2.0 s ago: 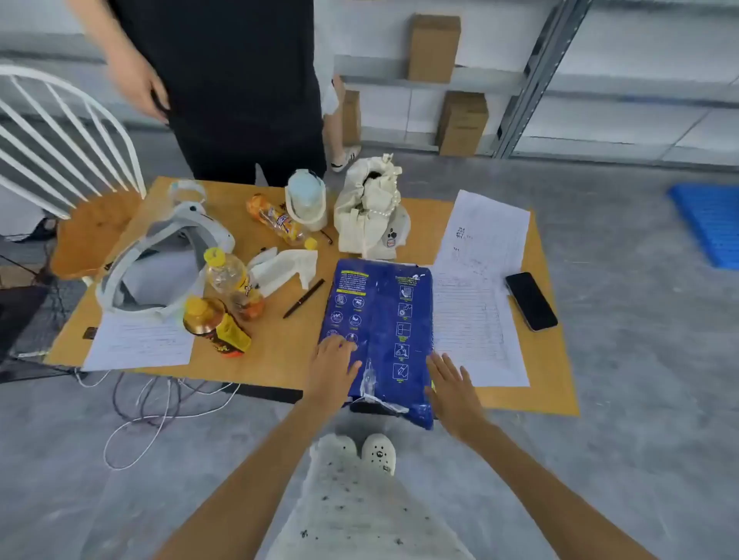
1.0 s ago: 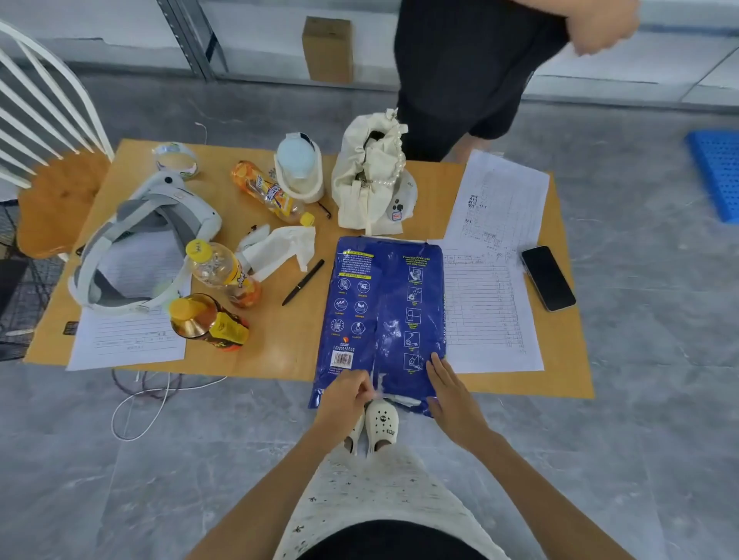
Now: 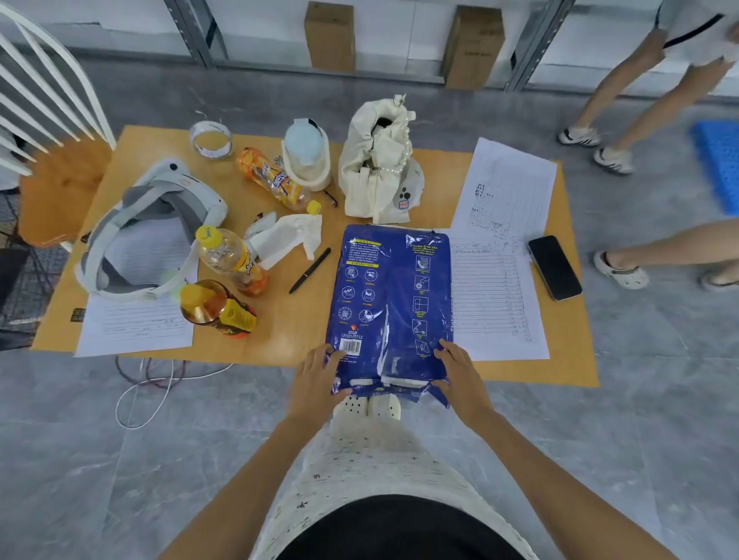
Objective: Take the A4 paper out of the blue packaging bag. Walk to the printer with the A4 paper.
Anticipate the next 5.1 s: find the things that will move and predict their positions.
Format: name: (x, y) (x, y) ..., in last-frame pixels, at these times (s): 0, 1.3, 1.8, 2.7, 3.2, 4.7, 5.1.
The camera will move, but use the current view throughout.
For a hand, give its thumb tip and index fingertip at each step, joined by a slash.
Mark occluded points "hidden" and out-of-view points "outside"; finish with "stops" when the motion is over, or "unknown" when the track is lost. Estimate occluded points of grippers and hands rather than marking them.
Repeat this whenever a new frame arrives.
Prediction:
stack of white A4 paper: hidden (392, 337) (392, 336) (404, 332) (435, 229) (119, 173) outside
left hand: (348, 391)/(341, 358) (357, 390)/(367, 354) (341, 396)/(353, 367) (361, 292)/(360, 296) (372, 96)/(366, 128) (58, 243)/(62, 236) outside
right hand: (433, 378)/(435, 348) (424, 372)/(420, 349) (443, 378)/(431, 355) (444, 342)/(443, 328) (468, 241)/(469, 221) (200, 131)/(179, 122) (5, 364)/outside

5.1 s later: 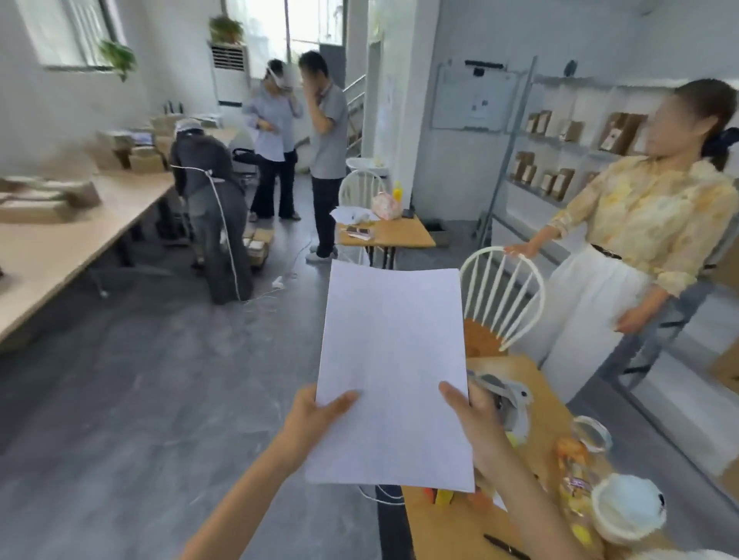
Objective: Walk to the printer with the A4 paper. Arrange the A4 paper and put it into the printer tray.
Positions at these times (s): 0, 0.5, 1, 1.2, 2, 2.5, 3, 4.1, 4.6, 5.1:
stack of white A4 paper: (393, 375) (126, 395) outside outside outside outside outside outside outside outside
left hand: (356, 393)/(358, 399) (69, 441)/(84, 438) outside outside outside outside outside outside outside outside
right hand: (438, 385)/(431, 376) (201, 385)/(190, 381) outside outside outside outside outside outside outside outside

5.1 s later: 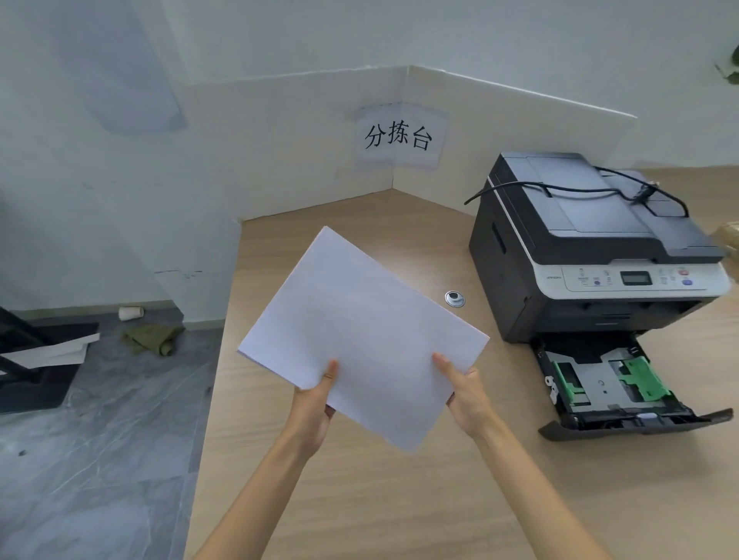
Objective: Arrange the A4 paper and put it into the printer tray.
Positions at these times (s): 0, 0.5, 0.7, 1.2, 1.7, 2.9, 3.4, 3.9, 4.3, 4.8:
stack of white A4 paper: (364, 337) (379, 370) (389, 355) (395, 393) (397, 395) (653, 539) outside outside outside (679, 410)
left hand: (340, 360)/(340, 343) (325, 361)/(330, 353) (327, 361)/(334, 349) (337, 411)/(343, 410) (345, 374)/(345, 376) (574, 481)/(600, 463) outside outside (675, 418)/(697, 432) (627, 386)/(642, 394)
right hand: (430, 355)/(424, 349) (446, 358)/(441, 358) (441, 358)/(438, 351) (439, 395)/(437, 390) (458, 388)/(454, 374) outside outside outside outside (718, 405)/(711, 416)

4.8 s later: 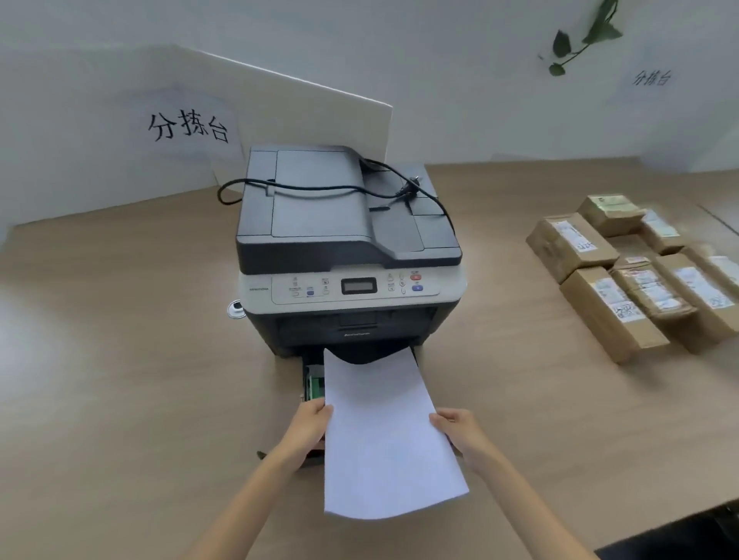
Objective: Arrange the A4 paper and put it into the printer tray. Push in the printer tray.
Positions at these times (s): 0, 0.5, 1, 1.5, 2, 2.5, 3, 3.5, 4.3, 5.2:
stack of white A4 paper: (383, 432) (380, 421) (375, 402) (366, 385) (368, 387) (366, 381) stops
black printer paper tray: (314, 393) (314, 393) (314, 393) (314, 393) (314, 393) (314, 393) (314, 393) (314, 393) (314, 393) (371, 425)
left hand: (331, 408)/(345, 417) (323, 417)/(338, 411) (321, 391)/(330, 382) (322, 372)/(324, 354) (316, 381)/(323, 354) (319, 367)/(313, 346) (300, 399)/(309, 368) (300, 421)/(306, 396) (304, 413)/(306, 394) (266, 451)/(267, 451)
right hand: (433, 421)/(426, 433) (428, 408)/(421, 418) (418, 386)/(414, 386) (408, 362)/(409, 363) (412, 360)/(412, 360) (405, 354)/(403, 362) (429, 377)/(417, 359) (427, 401)/(421, 388) (423, 406)/(421, 390) (461, 423)/(455, 434)

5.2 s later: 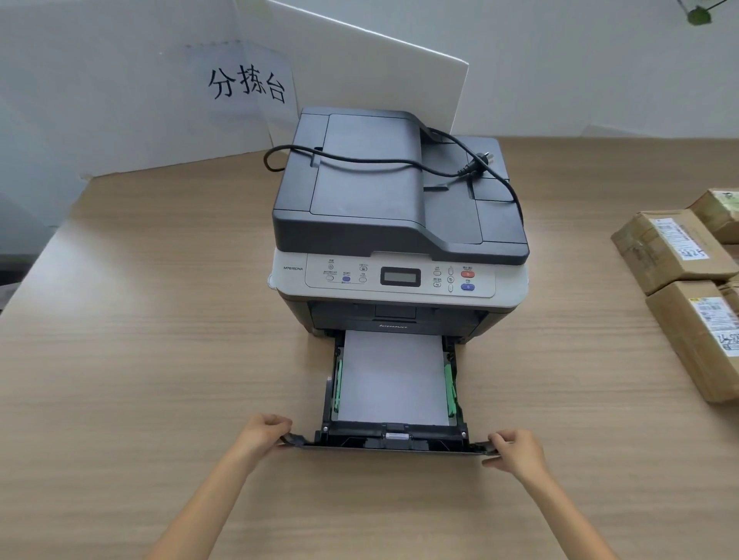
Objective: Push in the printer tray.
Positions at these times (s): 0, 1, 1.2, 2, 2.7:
stack of white A4 paper: (394, 376) (390, 341) hidden hidden hidden
black printer paper tray: (395, 427) (391, 350) (391, 338) stops
left hand: (287, 430)/(288, 429) (312, 364)/(289, 313) (314, 347)/(305, 316) (313, 334)/(301, 316) (300, 325)/(286, 300)
right hand: (496, 442)/(488, 452) (458, 375)/(491, 325) (459, 354)/(477, 321) (457, 344)/(478, 322) (479, 348)/(488, 332)

